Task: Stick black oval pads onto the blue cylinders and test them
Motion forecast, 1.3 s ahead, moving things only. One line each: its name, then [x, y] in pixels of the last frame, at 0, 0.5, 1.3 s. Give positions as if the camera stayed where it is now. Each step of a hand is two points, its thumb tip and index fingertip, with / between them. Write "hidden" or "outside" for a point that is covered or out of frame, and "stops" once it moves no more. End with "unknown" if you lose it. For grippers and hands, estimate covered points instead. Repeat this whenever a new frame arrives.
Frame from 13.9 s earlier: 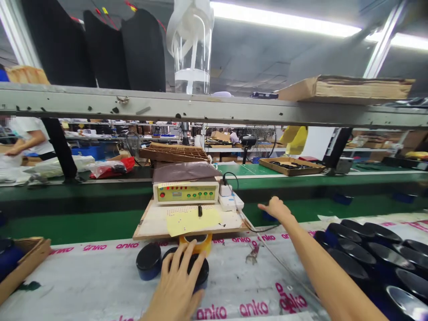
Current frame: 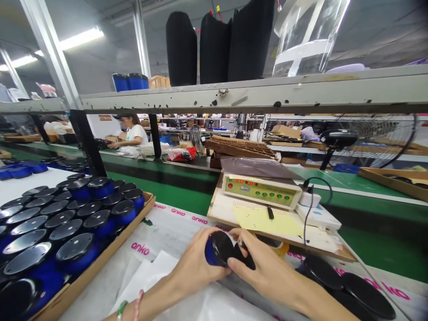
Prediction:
blue cylinder with black top: [219, 249] [226, 253] [197, 230]
black test cable with plug: [306, 227] [289, 239] [300, 234]
left hand: [226, 268]/[223, 234] [234, 272]/[238, 243] [228, 272]/[220, 223]
right hand: [235, 257]/[230, 244] [230, 250]/[235, 249] [235, 262]/[236, 257]

